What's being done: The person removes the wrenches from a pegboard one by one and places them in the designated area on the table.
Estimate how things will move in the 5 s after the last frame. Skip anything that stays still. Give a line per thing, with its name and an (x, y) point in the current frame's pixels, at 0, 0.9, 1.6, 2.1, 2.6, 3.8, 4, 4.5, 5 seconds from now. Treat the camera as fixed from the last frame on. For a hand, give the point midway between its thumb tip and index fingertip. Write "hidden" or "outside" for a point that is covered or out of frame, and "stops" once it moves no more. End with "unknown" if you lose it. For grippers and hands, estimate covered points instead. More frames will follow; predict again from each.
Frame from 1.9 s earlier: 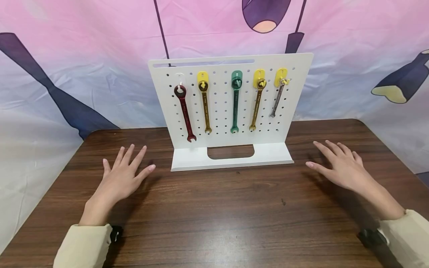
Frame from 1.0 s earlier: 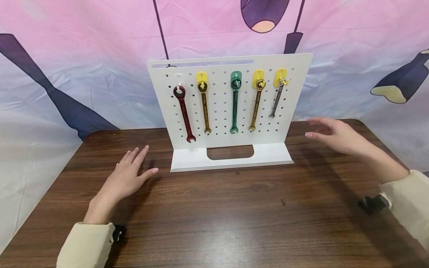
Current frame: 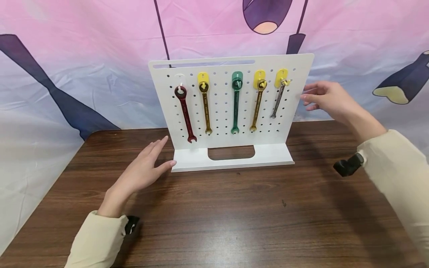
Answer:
left hand: (166, 149) (171, 136) (174, 113) (176, 107) (177, 109) stops

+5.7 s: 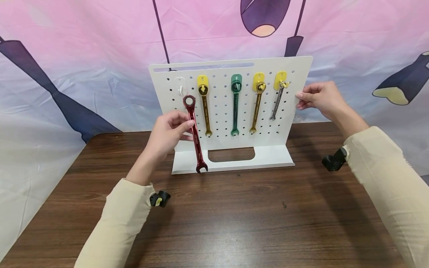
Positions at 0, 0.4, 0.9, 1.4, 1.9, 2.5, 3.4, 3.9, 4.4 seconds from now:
red wrench: (196, 134) (206, 144) (219, 154) (232, 163) (244, 171) (254, 179) (262, 189) (265, 196) (266, 202)
left hand: (188, 122) (199, 132) (213, 142) (227, 148) (238, 156) (248, 162) (255, 173) (256, 180) (256, 186)

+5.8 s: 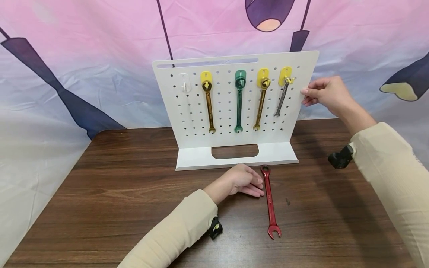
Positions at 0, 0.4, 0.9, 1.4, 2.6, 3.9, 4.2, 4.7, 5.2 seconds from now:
left hand: (257, 184) (256, 178) (250, 165) (242, 153) (205, 120) (203, 106) (205, 108) stops

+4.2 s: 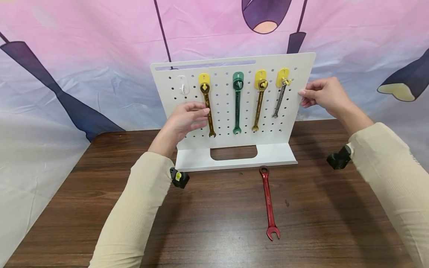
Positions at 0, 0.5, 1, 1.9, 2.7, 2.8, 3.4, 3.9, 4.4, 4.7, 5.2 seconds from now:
large gold wrench: (208, 110) (210, 113) (211, 115) (210, 117) (211, 120) (211, 119) (215, 121) (223, 136) (232, 151) (235, 159) (239, 169)
left hand: (203, 109) (204, 111) (205, 111) (205, 113) (205, 113) (205, 112) (209, 113) (218, 129) (227, 146) (231, 154) (235, 161)

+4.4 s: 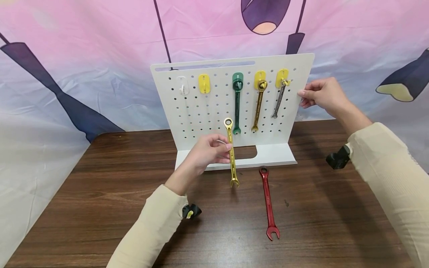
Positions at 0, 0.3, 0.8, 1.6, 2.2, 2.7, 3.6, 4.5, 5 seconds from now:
large gold wrench: (232, 151) (235, 160) (238, 169) (243, 183) (244, 189) (245, 196) (245, 199) stops
left hand: (226, 147) (230, 154) (234, 162) (238, 174) (239, 180) (240, 187) (238, 191) (233, 168) (227, 144)

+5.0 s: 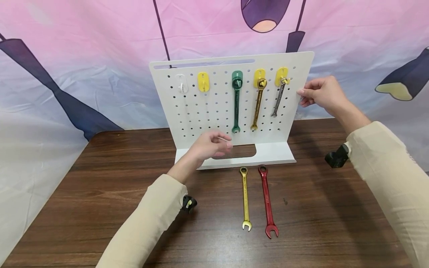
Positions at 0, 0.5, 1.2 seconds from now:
left hand: (226, 143) (226, 124) (229, 105)

